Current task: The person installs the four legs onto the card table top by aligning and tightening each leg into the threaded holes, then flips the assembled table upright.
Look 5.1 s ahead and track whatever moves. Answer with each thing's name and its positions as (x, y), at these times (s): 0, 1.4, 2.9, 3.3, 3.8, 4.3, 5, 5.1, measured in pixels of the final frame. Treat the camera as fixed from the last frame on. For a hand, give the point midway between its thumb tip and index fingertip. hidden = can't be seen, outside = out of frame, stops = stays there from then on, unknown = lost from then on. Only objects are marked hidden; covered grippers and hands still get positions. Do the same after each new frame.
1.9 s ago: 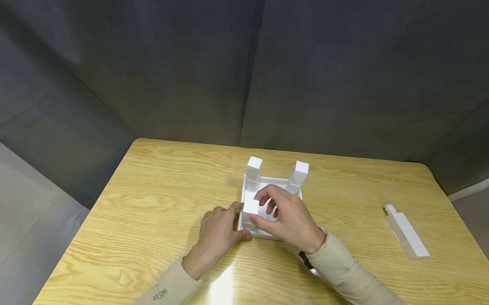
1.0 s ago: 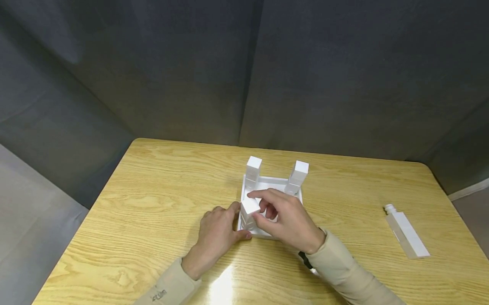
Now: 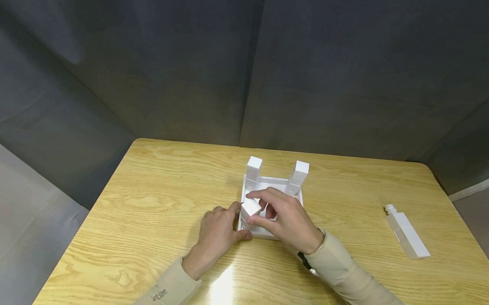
right hand: (255, 208) (257, 208) (270, 208) (294, 208) (311, 208) (331, 209) (362, 216) (367, 217)

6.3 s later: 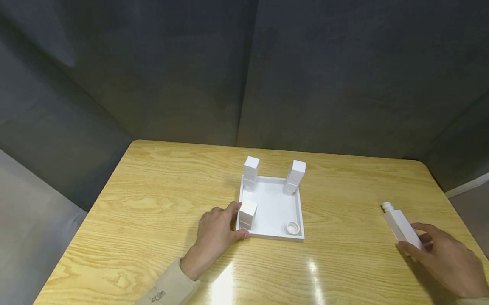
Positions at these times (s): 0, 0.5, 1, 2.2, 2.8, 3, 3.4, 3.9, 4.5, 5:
white square table leg: (403, 229) (401, 229) (398, 221) (323, 208) (309, 213) (308, 215) (305, 214) (303, 212) (301, 213) (298, 215)
right hand: (408, 230) (414, 241) (414, 221) (342, 204) (323, 211) (321, 212) (316, 212) (313, 209) (307, 205) (306, 204)

